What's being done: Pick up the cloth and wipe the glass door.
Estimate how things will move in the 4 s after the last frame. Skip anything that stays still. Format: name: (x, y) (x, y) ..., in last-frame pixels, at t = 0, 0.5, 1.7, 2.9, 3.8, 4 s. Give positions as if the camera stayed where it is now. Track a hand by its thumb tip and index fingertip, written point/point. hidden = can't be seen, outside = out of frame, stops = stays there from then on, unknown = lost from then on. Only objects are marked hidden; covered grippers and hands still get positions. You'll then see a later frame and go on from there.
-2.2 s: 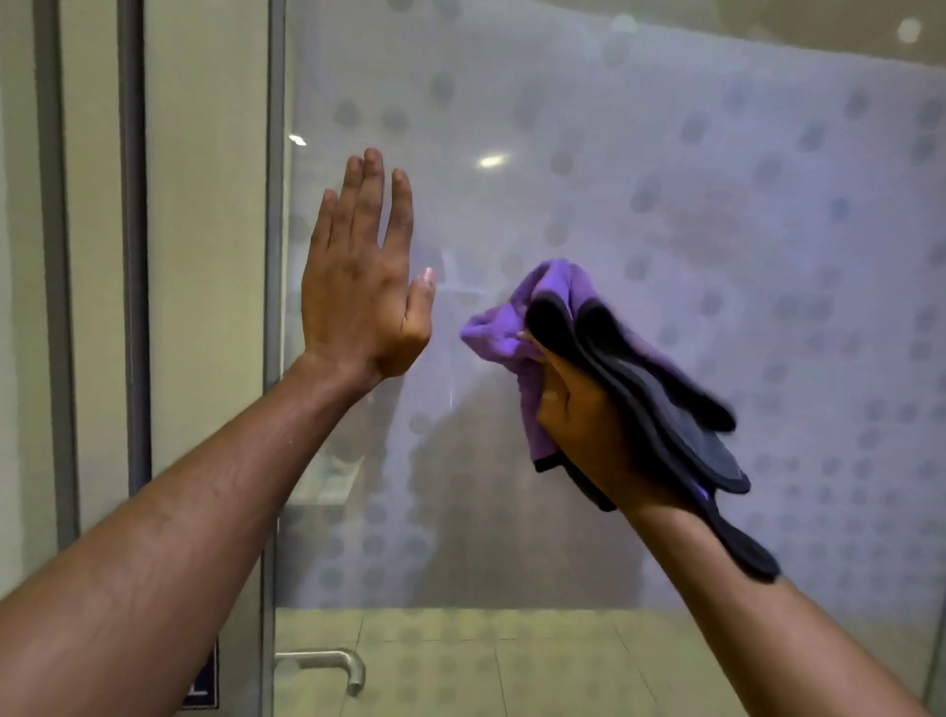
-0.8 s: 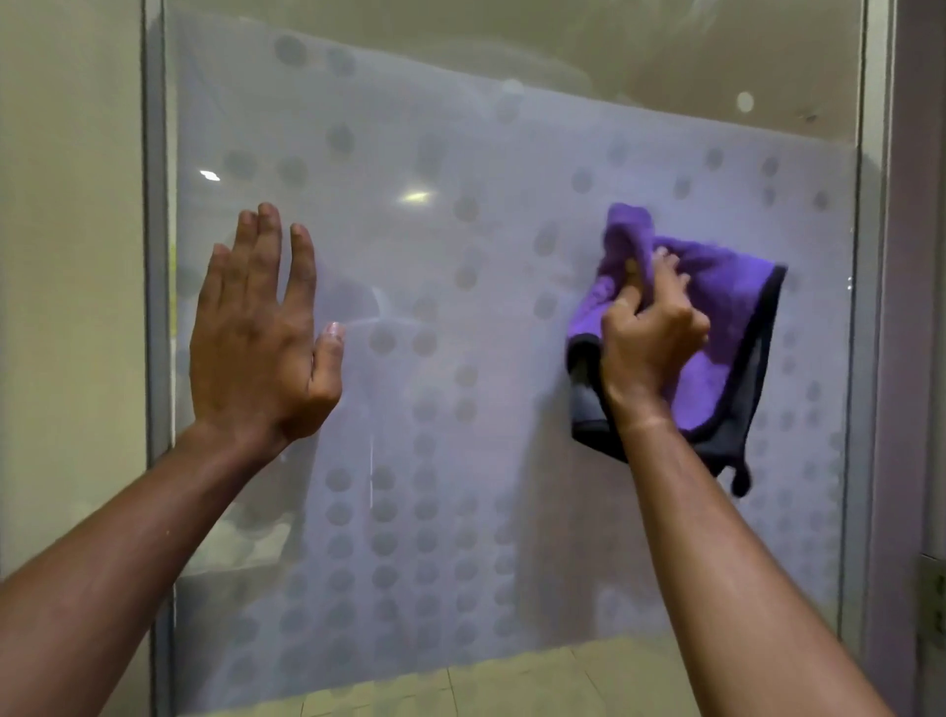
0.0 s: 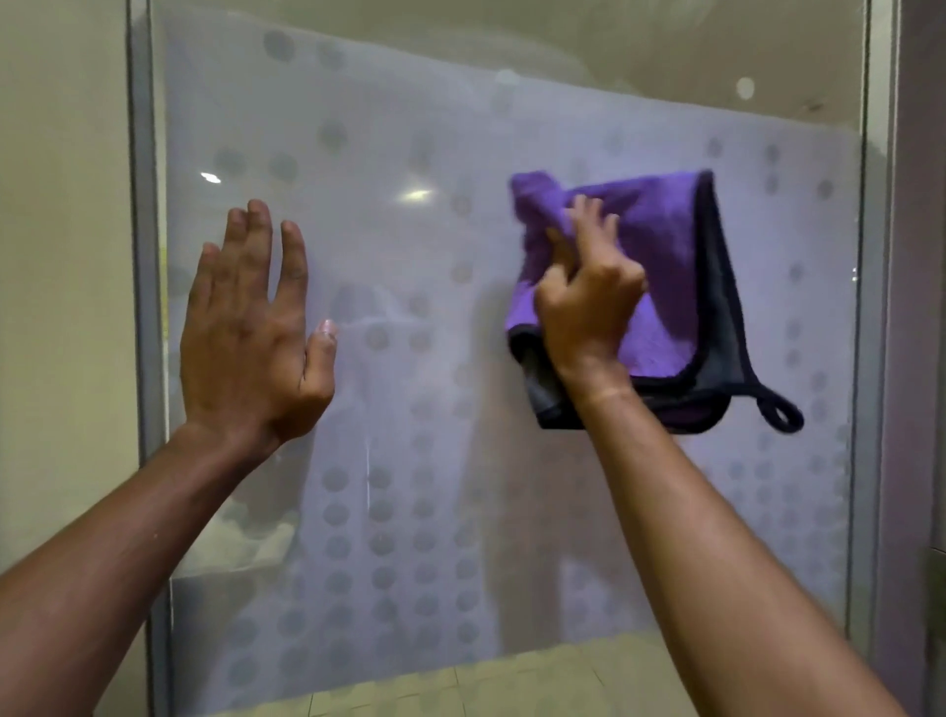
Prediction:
purple cloth with black trim: (625, 300) (668, 346) (597, 339) (610, 385) (681, 329) (662, 308)
right hand: (567, 251)/(574, 212) (629, 284)/(641, 248) (534, 297)/(553, 235) (546, 354)/(557, 304) (635, 290)/(636, 247) (611, 264)/(619, 217)

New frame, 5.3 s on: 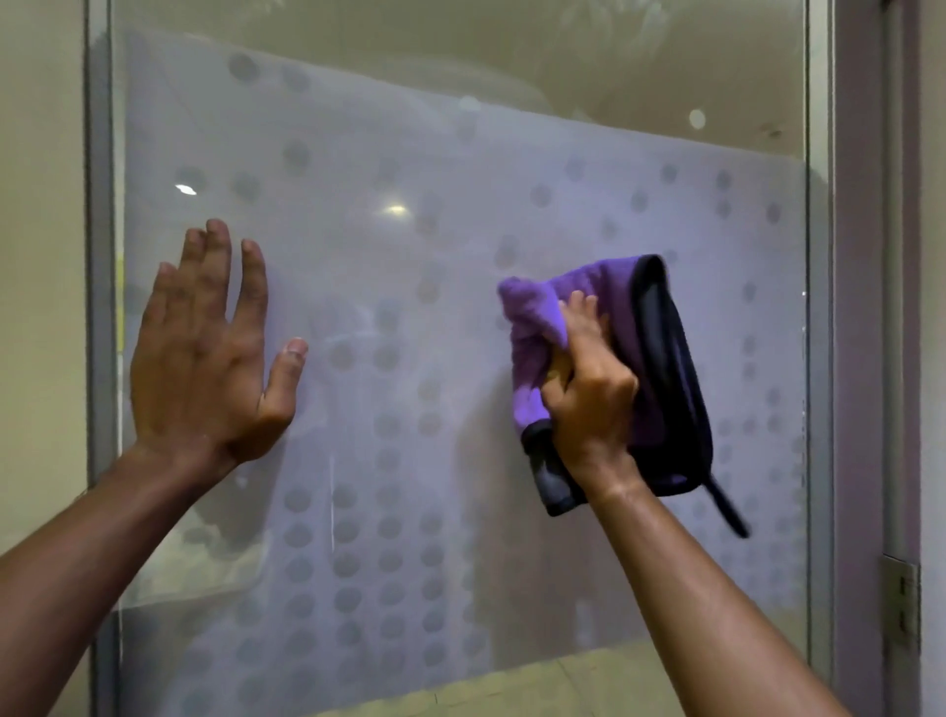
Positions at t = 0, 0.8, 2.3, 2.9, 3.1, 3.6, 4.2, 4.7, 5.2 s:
purple cloth with black trim: (609, 381) (529, 233) (536, 419) (548, 408) (569, 445) (543, 388) (634, 341) (556, 449) (482, 427)
right hand: (576, 341)/(576, 296) (454, 198)/(441, 172) (465, 374)/(485, 313) (494, 366)/(507, 318) (518, 392)/(528, 346) (493, 363)/(499, 314) (600, 272)/(633, 244) (524, 415)/(510, 373) (432, 392)/(423, 359)

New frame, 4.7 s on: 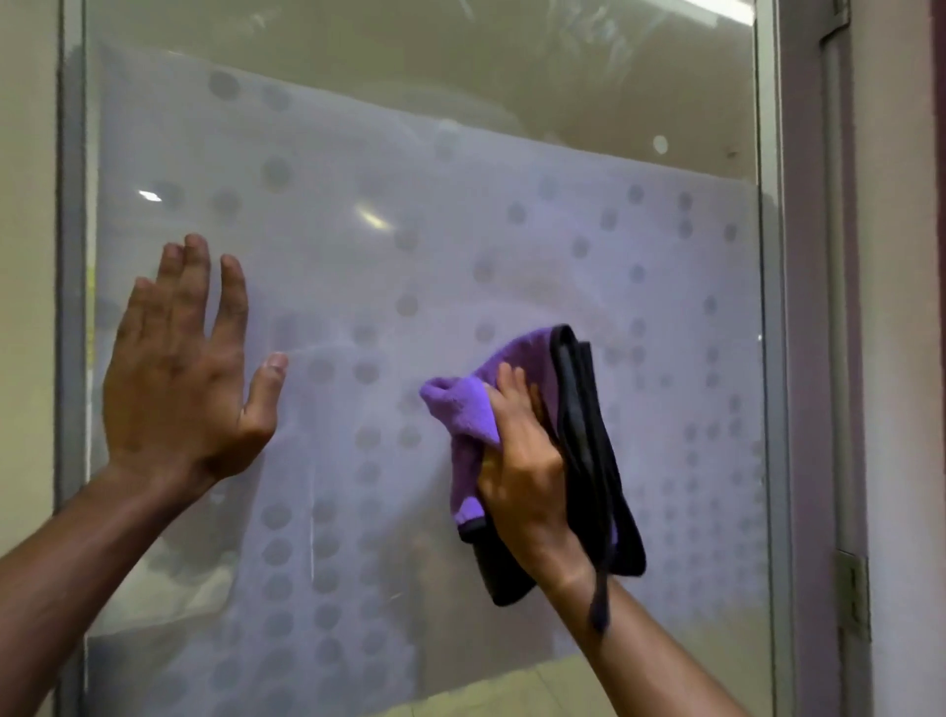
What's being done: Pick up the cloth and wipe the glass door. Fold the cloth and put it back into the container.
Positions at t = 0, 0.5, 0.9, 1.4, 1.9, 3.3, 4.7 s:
purple cloth with black trim: (535, 458) (464, 438) (459, 474) (434, 504) (400, 581) hidden hidden
left hand: (277, 352)/(223, 253) (276, 352)/(223, 256) (274, 369)/(222, 272) (341, 422)/(321, 390) (347, 431)/(339, 424) unknown
right hand: (504, 426)/(490, 385) (414, 405)/(404, 373) (421, 437)/(409, 388) (390, 455)/(387, 402) (366, 517)/(405, 442) unknown

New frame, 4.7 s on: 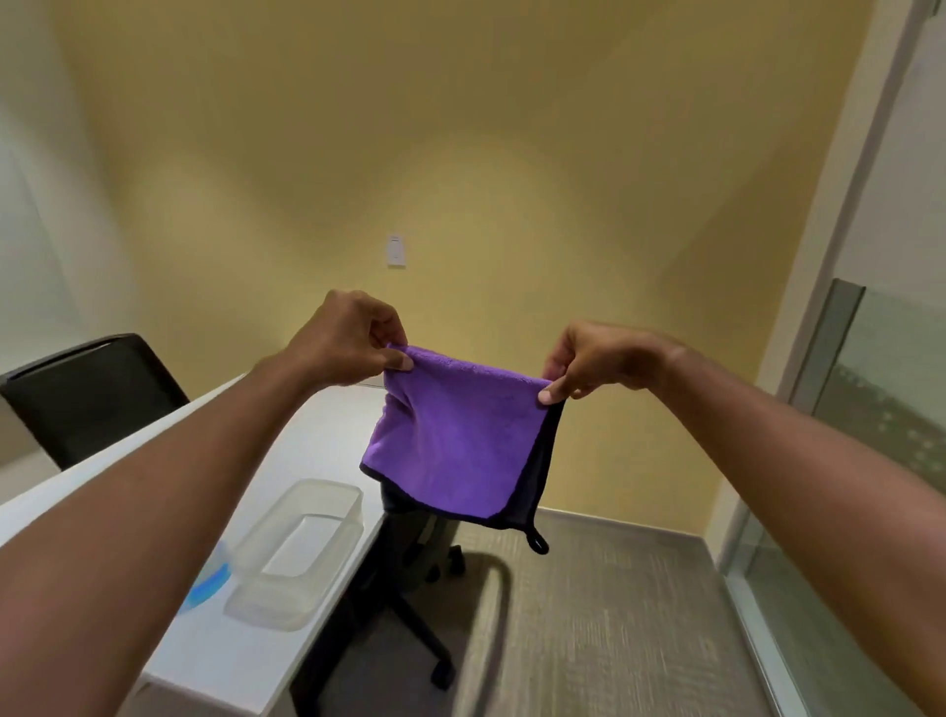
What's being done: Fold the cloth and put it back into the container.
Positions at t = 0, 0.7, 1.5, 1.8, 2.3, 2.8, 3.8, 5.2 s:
purple cloth with black trim: (464, 438) (298, 423) (295, 369) (286, 357) (274, 336) (272, 334) (284, 337) (279, 351)
left hand: (403, 368)/(396, 353) (239, 377)/(249, 363) (235, 335)/(257, 331) (241, 324)/(263, 322) (270, 304)/(282, 291) (279, 294)/(282, 279) (283, 296)/(286, 295) (272, 313)/(274, 304)
right hand: (541, 404)/(543, 394) (378, 388)/(371, 376) (350, 332)/(331, 330) (336, 317)/(315, 324) (305, 300)/(292, 277) (305, 298)/(282, 276) (306, 306)/(306, 293) (292, 373)/(310, 361)

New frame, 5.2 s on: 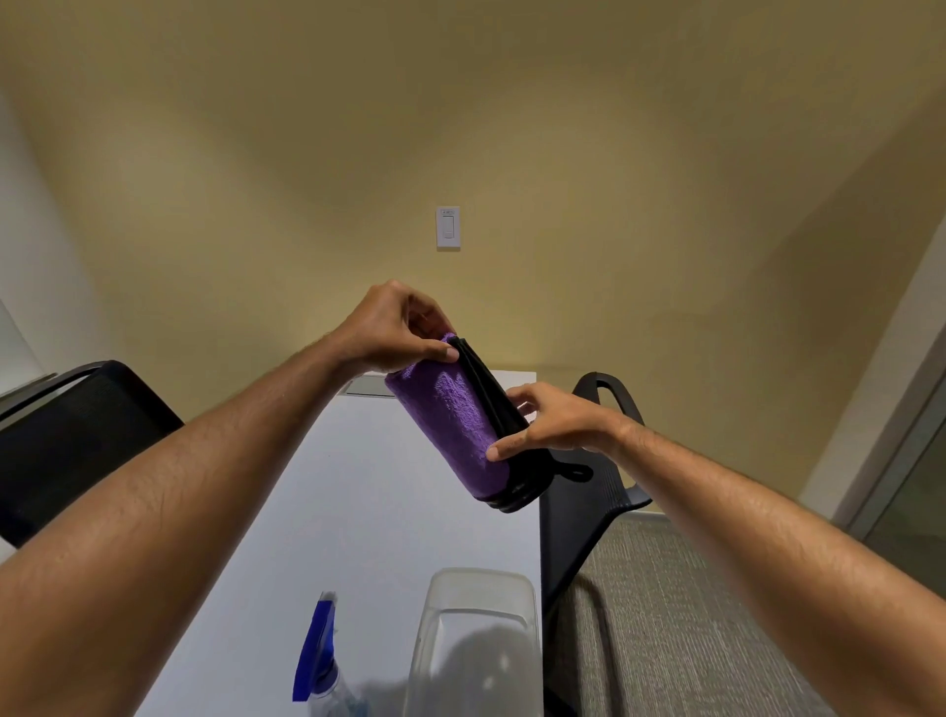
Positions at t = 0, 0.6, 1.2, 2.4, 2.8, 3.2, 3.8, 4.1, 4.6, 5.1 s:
purple cloth with black trim: (470, 423) (465, 471) (471, 544) (482, 602) (481, 609) (478, 616) (486, 619) stops
left hand: (452, 359)/(450, 342) (414, 439)/(414, 425) (424, 520)/(423, 511) (448, 586)/(438, 580) (442, 591)/(434, 581) (449, 600)/(443, 588) (482, 621)/(459, 542) (487, 648)/(462, 559) outside/(452, 624) outside
right hand: (488, 454)/(490, 423) (516, 490)/(520, 469) (521, 545)/(532, 531) (497, 589)/(518, 591) (495, 593)/(519, 589) (505, 600)/(516, 591) (486, 611)/(517, 551) (488, 632)/(524, 567) outside/(520, 625) outside/(423, 714)

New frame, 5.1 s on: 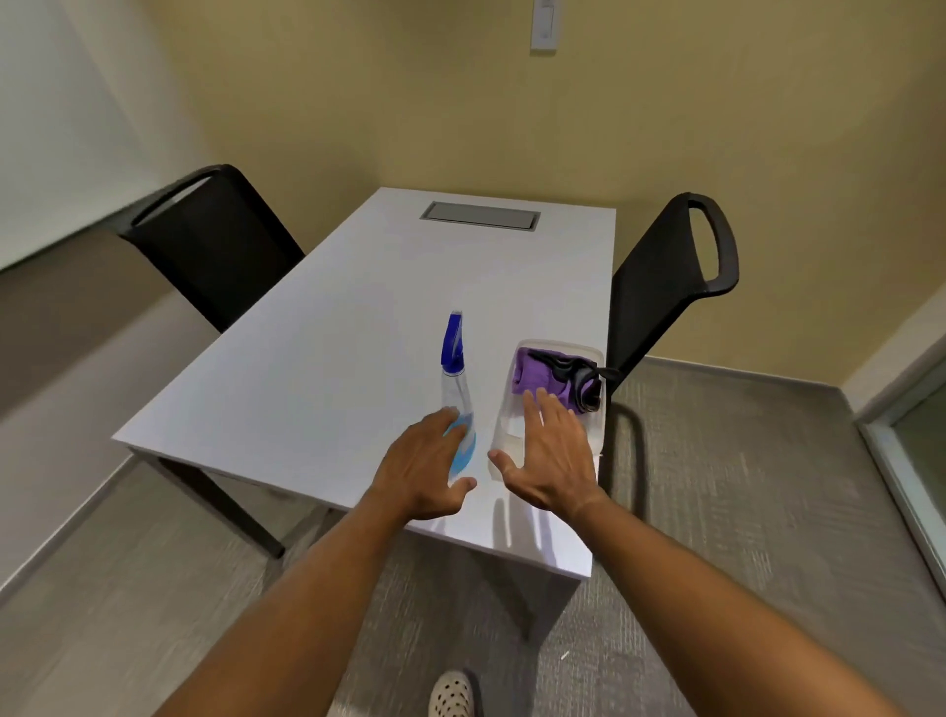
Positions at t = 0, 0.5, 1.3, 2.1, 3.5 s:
spray bottle with blue trigger head: (457, 393) (457, 393) (460, 388) (548, 330) (555, 397)
left hand: (483, 475)/(468, 413) (423, 411)/(426, 377) (441, 400)/(450, 379) (532, 363)/(533, 337) (543, 428)/(544, 399)
right hand: (492, 444)/(528, 389) (436, 416)/(480, 389) (439, 401)/(469, 386) (550, 356)/(558, 330) (553, 424)/(559, 399)

